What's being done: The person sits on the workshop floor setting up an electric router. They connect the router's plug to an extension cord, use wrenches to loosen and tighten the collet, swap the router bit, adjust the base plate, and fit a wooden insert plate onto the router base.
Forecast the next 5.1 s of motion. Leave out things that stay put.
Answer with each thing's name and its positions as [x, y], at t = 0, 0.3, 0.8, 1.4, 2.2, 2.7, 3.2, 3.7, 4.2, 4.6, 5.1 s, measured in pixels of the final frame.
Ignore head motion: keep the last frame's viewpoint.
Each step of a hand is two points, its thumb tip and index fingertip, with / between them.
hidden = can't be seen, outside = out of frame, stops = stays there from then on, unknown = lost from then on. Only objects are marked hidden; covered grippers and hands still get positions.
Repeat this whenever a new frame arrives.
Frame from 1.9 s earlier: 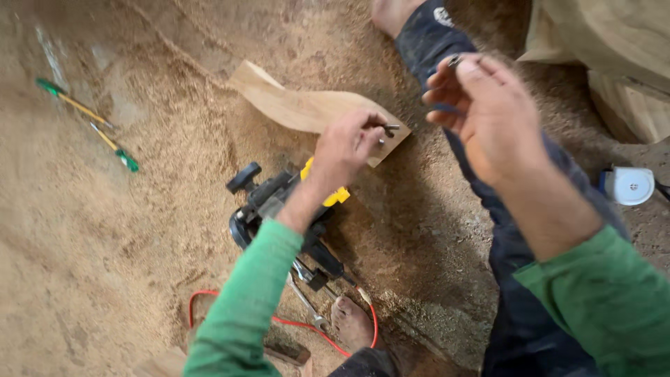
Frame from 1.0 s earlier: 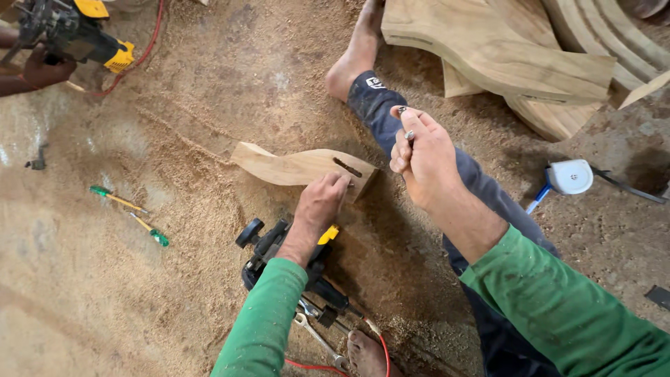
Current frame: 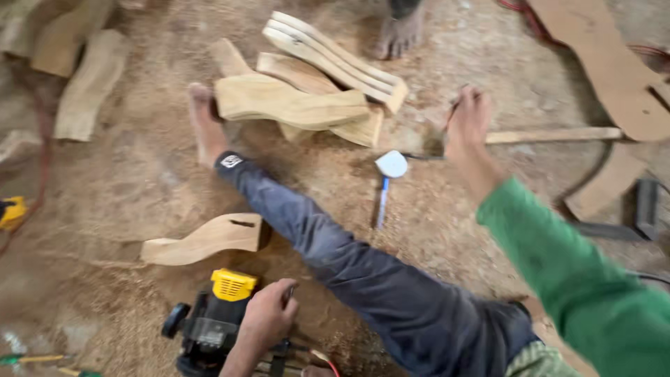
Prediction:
red router bit with steel shank: [290, 290] [289, 319] [277, 312] [232, 310] [231, 291] [242, 288] [244, 289] [245, 287] [243, 284] [244, 285] [238, 328]
steel collet sleeve: [435, 97] [525, 80] [397, 167] [265, 257] [263, 267] [260, 272] [256, 274] [257, 273] [255, 270] [254, 270] [253, 311]
dark metal router bit: [452, 111] [511, 102] [520, 101] hidden hidden hidden hidden hidden hidden hidden hidden
left hand: [294, 301]/[295, 286] [292, 327]/[295, 305] [278, 318]/[275, 306] [234, 320]/[230, 311] [234, 295]/[228, 287] [243, 290]/[242, 282] [248, 294]/[245, 282] [250, 292]/[243, 280] [247, 290]/[241, 279] [248, 291]/[238, 278] [245, 326]/[236, 318]
right hand: [185, 93]/[195, 89] [184, 108]/[202, 94] [196, 111]/[201, 78] [272, 259]/[266, 258] [268, 267]/[259, 266] [266, 273]/[256, 269] [269, 276]/[258, 263] [270, 266]/[264, 262] [268, 263]/[260, 259] [266, 264]/[260, 259] [269, 304]/[262, 298]

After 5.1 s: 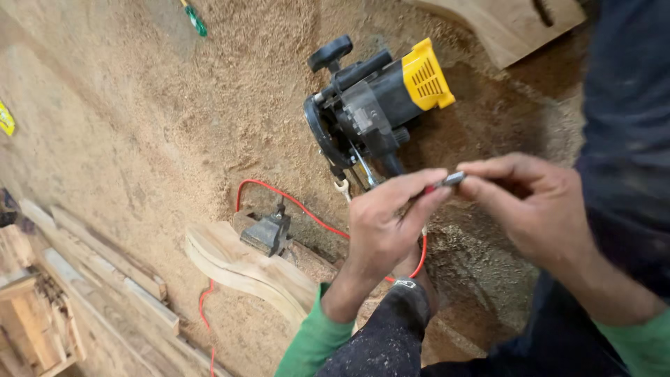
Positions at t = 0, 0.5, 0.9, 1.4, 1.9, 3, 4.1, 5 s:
red router bit with steel shank: [431, 187] [277, 151] hidden hidden hidden hidden hidden hidden
steel collet sleeve: [453, 179] [286, 146] hidden hidden hidden hidden hidden hidden
left hand: [442, 195]/[437, 174] [279, 153]/[281, 145] [310, 145]/[314, 142] [314, 150]/[317, 142] stops
right hand: [470, 185]/[466, 168] [466, 235]/[460, 210] [462, 237]/[462, 215] [463, 241]/[464, 219] [465, 244]/[460, 222] [462, 246]/[458, 223] [460, 241]/[457, 218] [459, 236]/[457, 213]

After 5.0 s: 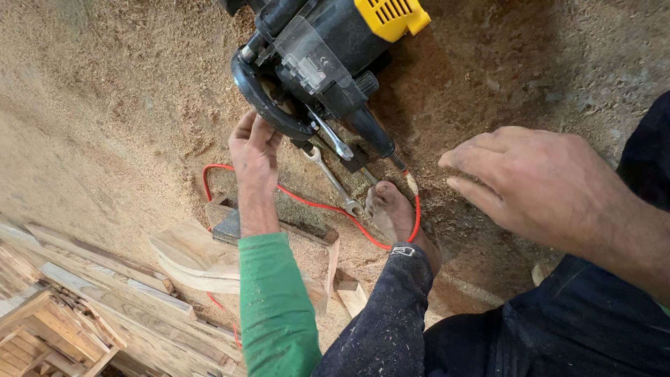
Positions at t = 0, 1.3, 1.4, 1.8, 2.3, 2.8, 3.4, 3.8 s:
yellow and black electric router: [322, 57] outside outside outside [330, 9] [337, 11] [337, 14] [338, 18]
left hand: [266, 114]/[268, 105] [276, 79]/[273, 67] [276, 79]/[274, 67] [274, 82]/[272, 68] [294, 73]/[286, 73] [284, 75]/[278, 81] [276, 80]/[276, 84] [277, 83]/[276, 84]
right hand: [455, 190]/[449, 161] [308, 56]/[296, 43] [308, 61]/[294, 43] [304, 73]/[284, 46] [299, 58]/[283, 43] [303, 58]/[287, 48] [300, 60]/[283, 48] [300, 64]/[288, 55]

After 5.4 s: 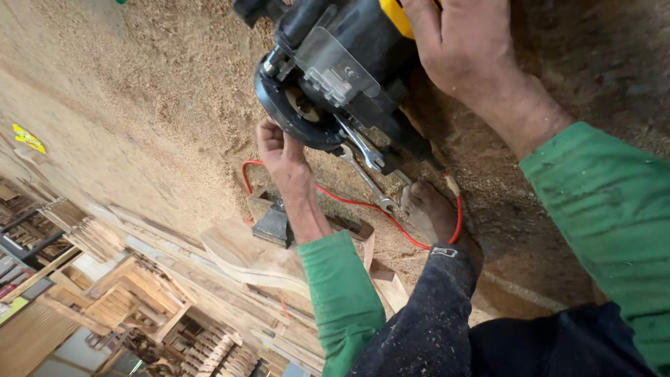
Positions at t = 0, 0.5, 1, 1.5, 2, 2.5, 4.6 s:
yellow and black electric router: [343, 61] [344, 59] [339, 64] [364, 35] [365, 16] [370, 18] [344, 73]
left hand: [294, 122]/[285, 118] [288, 119]/[279, 120] [288, 114]/[281, 115] [296, 108]/[286, 109] [303, 94]/[298, 87] [301, 94]/[296, 94] [292, 119]/[290, 111]
right hand: [417, 4]/[415, 4] outside [387, 16]/[383, 12] [317, 86]/[312, 68] [335, 75]/[324, 57] [331, 82]/[329, 61] [330, 52]/[312, 2]

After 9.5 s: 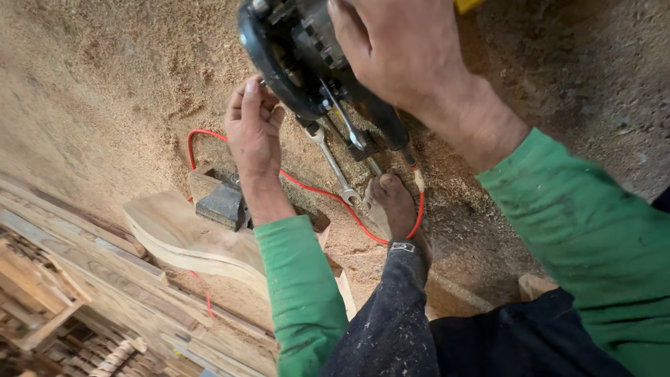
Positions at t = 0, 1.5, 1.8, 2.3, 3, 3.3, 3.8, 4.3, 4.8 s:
yellow and black electric router: hidden [421, 94] [414, 107] [415, 104] [414, 103] [416, 103] [395, 107] stops
red router bit with steel shank: hidden [280, 181] [331, 166] hidden hidden hidden hidden hidden hidden
steel collet sleeve: hidden [303, 171] [374, 156] hidden hidden hidden hidden hidden hidden
left hand: [250, 85]/[259, 81] [265, 189]/[277, 165] [347, 176]/[344, 148] [383, 165]/[374, 133] [397, 170]/[388, 141] [389, 172]/[382, 145] [378, 188]/[368, 170] [331, 247]/[319, 229] [376, 218]/[373, 176]

